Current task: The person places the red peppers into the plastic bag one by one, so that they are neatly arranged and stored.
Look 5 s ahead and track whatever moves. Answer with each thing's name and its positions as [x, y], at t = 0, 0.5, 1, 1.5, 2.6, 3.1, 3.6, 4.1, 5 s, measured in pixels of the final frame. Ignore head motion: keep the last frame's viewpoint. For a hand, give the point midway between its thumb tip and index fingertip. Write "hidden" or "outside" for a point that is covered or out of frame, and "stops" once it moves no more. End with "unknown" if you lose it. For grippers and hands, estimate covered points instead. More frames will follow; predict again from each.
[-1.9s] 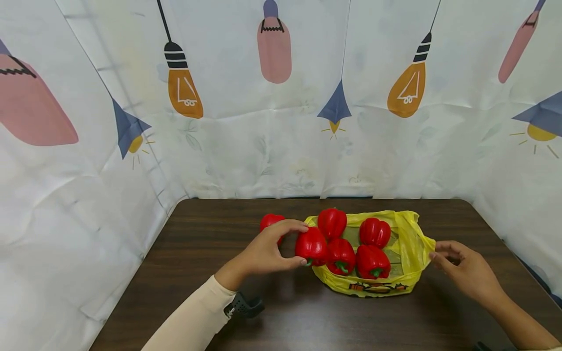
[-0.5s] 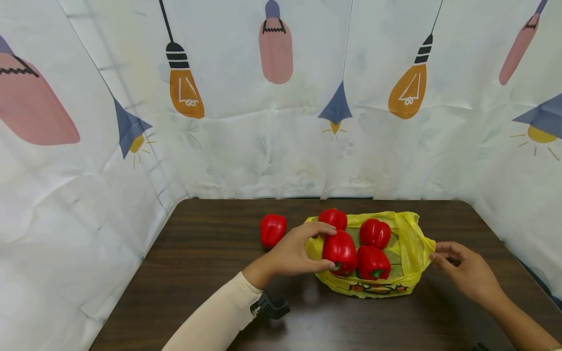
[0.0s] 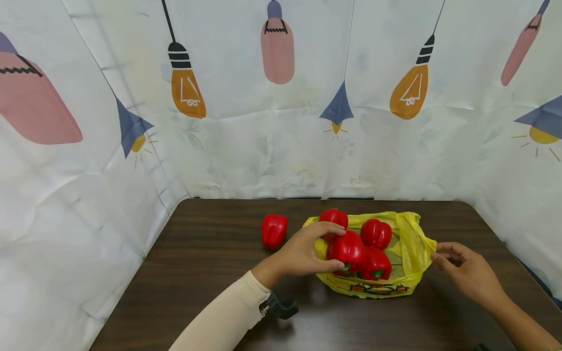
red bell pepper: [349, 251] [360, 250] [369, 250] [378, 252] [399, 250] [403, 251] [407, 252] [407, 257] [399, 260]
left hand: [337, 253] [349, 252] [358, 251] [368, 251] [390, 251] [394, 253] [401, 254] [402, 258] [375, 245]

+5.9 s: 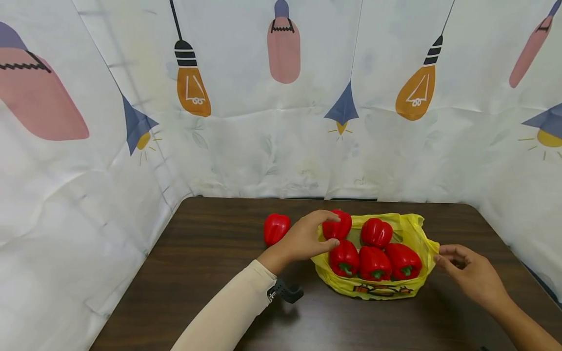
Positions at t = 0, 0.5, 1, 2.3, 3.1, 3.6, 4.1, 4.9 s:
left hand: [332, 234] [315, 233] [299, 233] [262, 230] [264, 232] [264, 234] [265, 235] [264, 230]

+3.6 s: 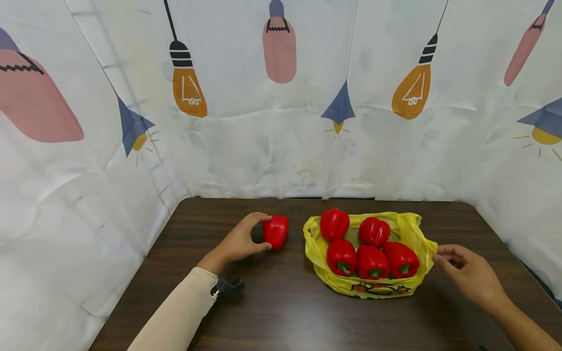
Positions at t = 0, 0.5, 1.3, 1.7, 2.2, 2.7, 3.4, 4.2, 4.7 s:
red bell pepper: [276, 231] [277, 232] [275, 227] [277, 223] [287, 220] [301, 218] [317, 211] [339, 219] [349, 222]
left hand: [262, 234] [263, 235] [262, 230] [264, 227] [273, 224] [286, 222] [303, 216] [328, 222] [339, 224]

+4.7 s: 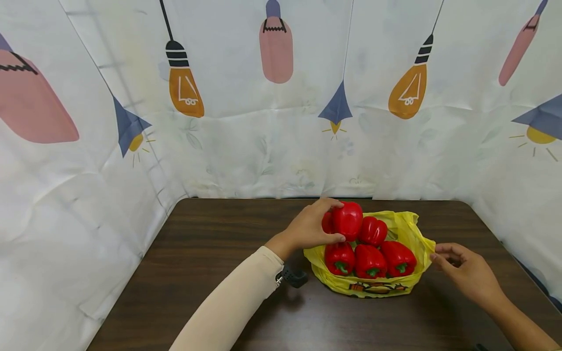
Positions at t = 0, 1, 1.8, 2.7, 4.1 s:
red bell pepper: [347, 221] [358, 224] [362, 223] [364, 225] [361, 231]
red bell pepper: [373, 231] [373, 231] [382, 230] stops
left hand: [336, 224] [348, 227] [352, 225] [355, 228] [351, 232]

